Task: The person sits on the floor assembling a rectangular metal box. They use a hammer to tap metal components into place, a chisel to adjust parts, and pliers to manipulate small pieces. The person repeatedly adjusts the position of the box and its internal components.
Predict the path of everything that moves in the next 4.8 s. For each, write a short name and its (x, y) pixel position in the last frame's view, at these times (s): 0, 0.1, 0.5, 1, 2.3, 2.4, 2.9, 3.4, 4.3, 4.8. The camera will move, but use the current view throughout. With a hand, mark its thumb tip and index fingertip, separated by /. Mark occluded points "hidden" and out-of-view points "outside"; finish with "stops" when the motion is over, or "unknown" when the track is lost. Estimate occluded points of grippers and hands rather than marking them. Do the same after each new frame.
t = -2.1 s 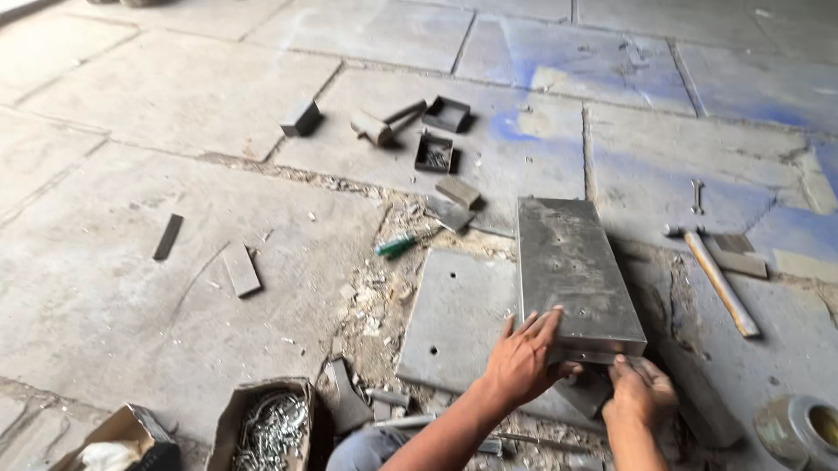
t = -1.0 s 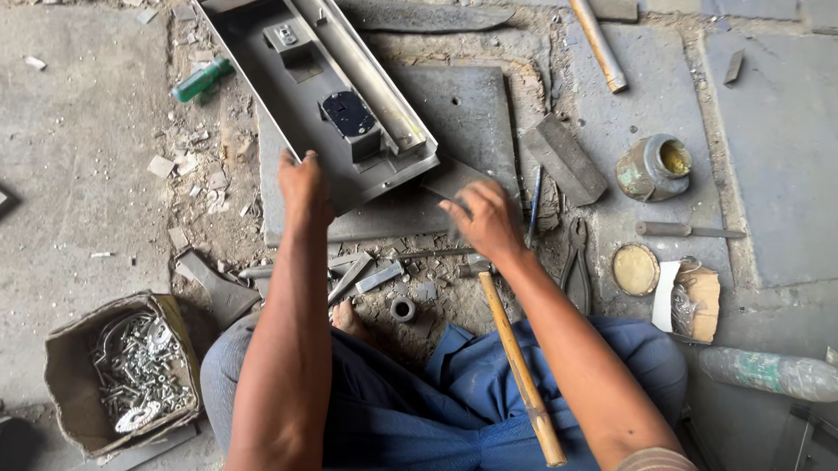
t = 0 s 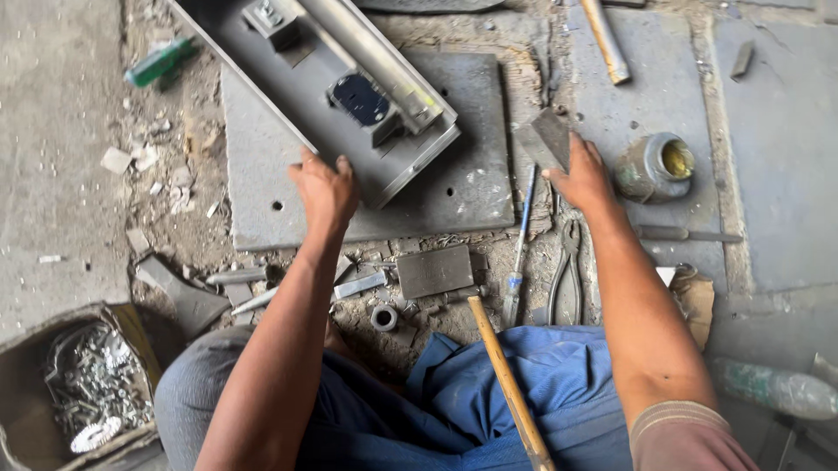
rectangular metal box: (321, 79) (322, 81) (326, 90) (340, 104) (332, 121) (329, 117) (321, 104) (320, 62) (294, 99) (297, 105)
long grey metal block: (553, 144) (543, 146) (508, 164) (454, 178) (464, 197) stops
short rectangular steel block: (435, 272) (435, 272) (435, 272) (435, 272) (422, 279) (415, 281) (375, 304) stops
thin pointed steel chisel: hidden hidden hidden hidden hidden hidden hidden hidden (482, 165) (431, 154)
left hand: (340, 158)/(306, 150) (341, 156)/(306, 150) (342, 154)/(318, 147) (341, 160)/(322, 152) (327, 126)/(257, 110) (329, 125)/(260, 108) (326, 123)/(262, 104) (364, 107)/(315, 76) (353, 135)/(323, 105) (370, 157)/(335, 111)
right hand: (543, 175)/(573, 130) (543, 177)/(565, 138) (523, 196)/(536, 155) (462, 209)/(479, 157) (436, 302)/(417, 256) (430, 304)/(410, 260) (428, 287)/(416, 276) (438, 248)/(438, 235) (501, 155)/(510, 150) (429, 134)/(439, 127)

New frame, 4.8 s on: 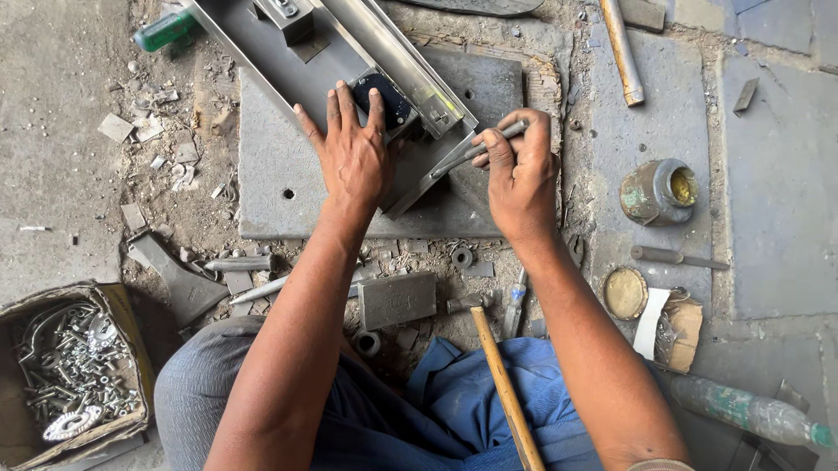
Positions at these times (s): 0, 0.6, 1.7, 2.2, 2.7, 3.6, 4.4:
rectangular metal box: (334, 76) (346, 92) (349, 89) (349, 94) (355, 87) (347, 49) (309, 78)
long grey metal block: (474, 190) (474, 190) (474, 190) (474, 190) (474, 190) (479, 165) (468, 206)
thin pointed steel chisel: (479, 148) (505, 166) (457, 131) (501, 155) hidden hidden (462, 283)
left hand: (403, 142)/(373, 88) (378, 136)/(375, 92) (396, 141)/(376, 89) (396, 139)/(376, 92) (394, 134)/(374, 85) (326, 84)/(279, 86) (329, 155)/(278, 129)
right hand: (489, 128)/(499, 123) (513, 156)/(509, 156) (446, 118)/(451, 120) (483, 154)/(476, 161) (414, 187)/(414, 183) (466, 195)/(509, 156) (484, 310)/(517, 271)

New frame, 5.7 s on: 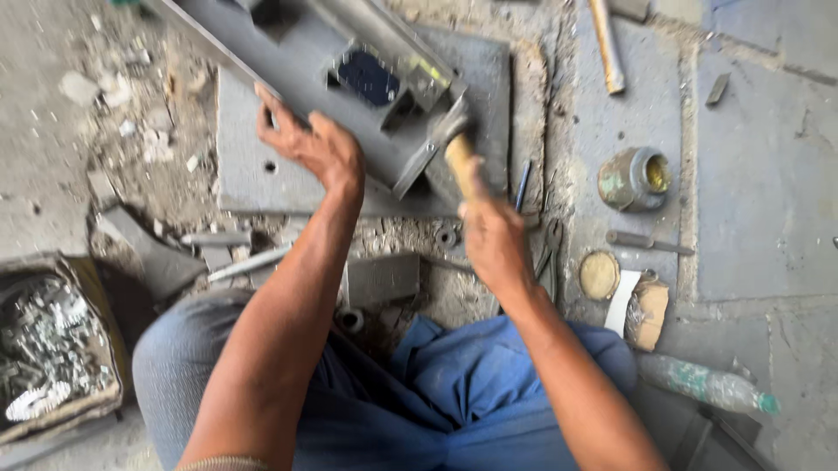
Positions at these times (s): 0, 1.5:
rectangular metal box: (321, 65) (370, 66)
long grey metal block: (449, 183) (516, 115)
hammer with yellowish wooden handle: (471, 183) (495, 331)
left hand: (313, 120)/(250, 80) (374, 201)/(364, 157)
right hand: (472, 206)/(492, 161) (533, 165)/(567, 145)

